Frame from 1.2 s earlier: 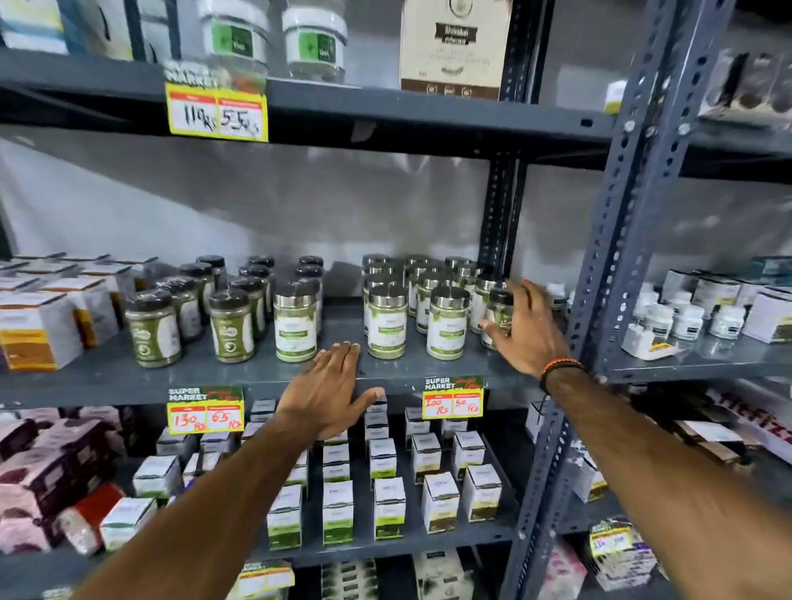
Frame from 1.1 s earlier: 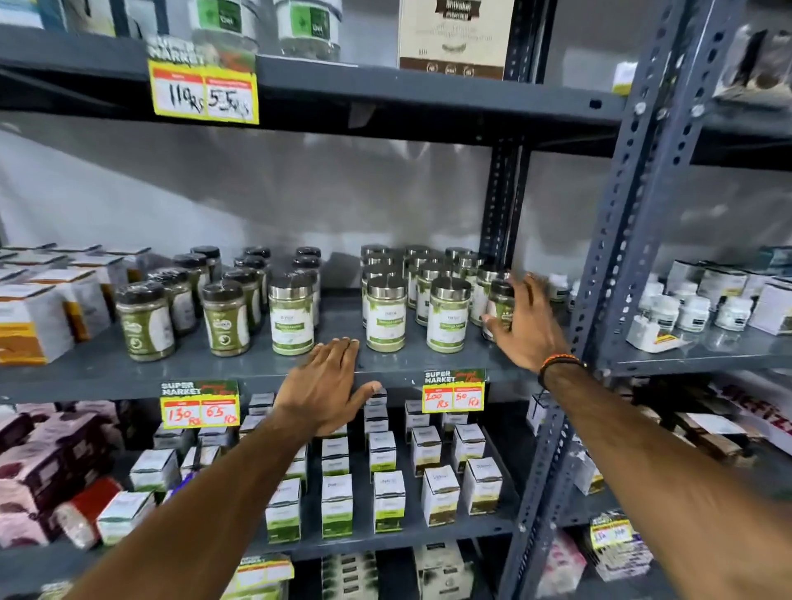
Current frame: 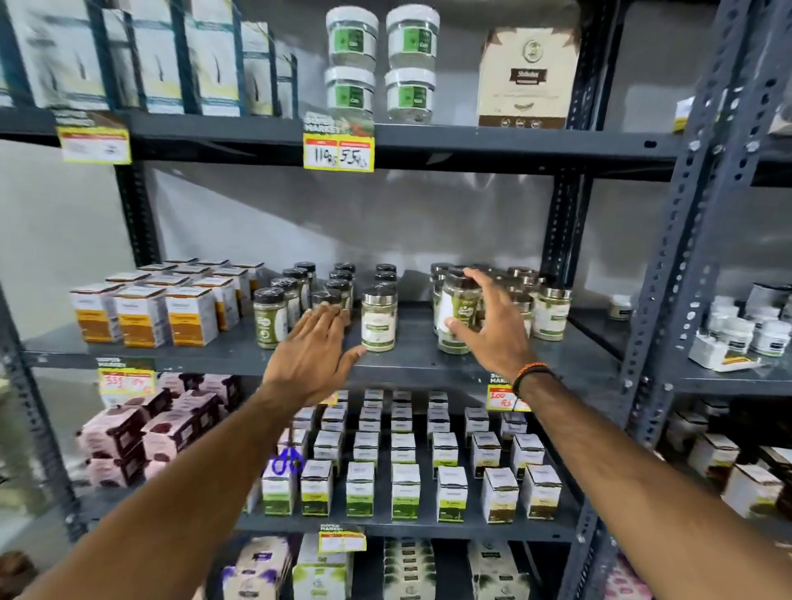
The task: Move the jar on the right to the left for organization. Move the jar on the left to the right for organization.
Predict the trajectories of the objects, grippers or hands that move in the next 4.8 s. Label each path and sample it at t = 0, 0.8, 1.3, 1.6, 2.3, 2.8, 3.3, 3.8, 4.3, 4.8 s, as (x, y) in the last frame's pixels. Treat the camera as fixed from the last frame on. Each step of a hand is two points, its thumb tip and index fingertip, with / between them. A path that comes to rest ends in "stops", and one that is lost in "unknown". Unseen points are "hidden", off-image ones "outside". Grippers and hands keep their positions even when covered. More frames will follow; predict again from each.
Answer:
dark-lidded jar with olive green label: (460, 309) (346, 330) stops
silver-lidded jar with white and green label: (379, 319) (379, 319) (379, 319) (378, 316) (400, 306) (548, 287) (575, 341) (571, 336) (566, 327) (568, 327)
left hand: (360, 343)/(341, 312) (259, 359)/(248, 338) (259, 361)/(247, 340) (259, 361)/(247, 341) (258, 347)/(237, 316) (428, 327)/(406, 288) (448, 372)/(430, 347) (440, 369)/(428, 350) stops
right hand: (448, 320)/(468, 269) (335, 346)/(358, 295) (366, 322)/(394, 289) (372, 326)/(393, 280) (393, 315)/(417, 273) (539, 297)/(572, 248) (567, 349)/(588, 309) (552, 361)/(590, 337) (550, 355)/(573, 343) (553, 354)/(571, 346)

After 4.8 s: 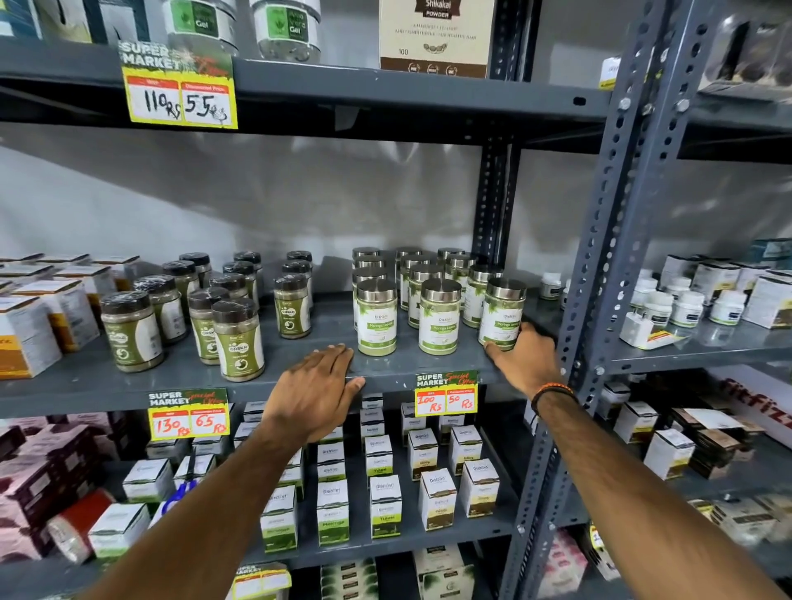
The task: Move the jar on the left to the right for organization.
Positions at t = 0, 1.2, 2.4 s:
dark-lidded jar with olive green label: (238, 339) (235, 340) (283, 324)
left hand: (359, 377)/(344, 354) (81, 366)/(61, 324) (100, 391)/(93, 365)
right hand: (486, 346)/(505, 334) (211, 366)/(281, 324) (252, 354)/(287, 349)

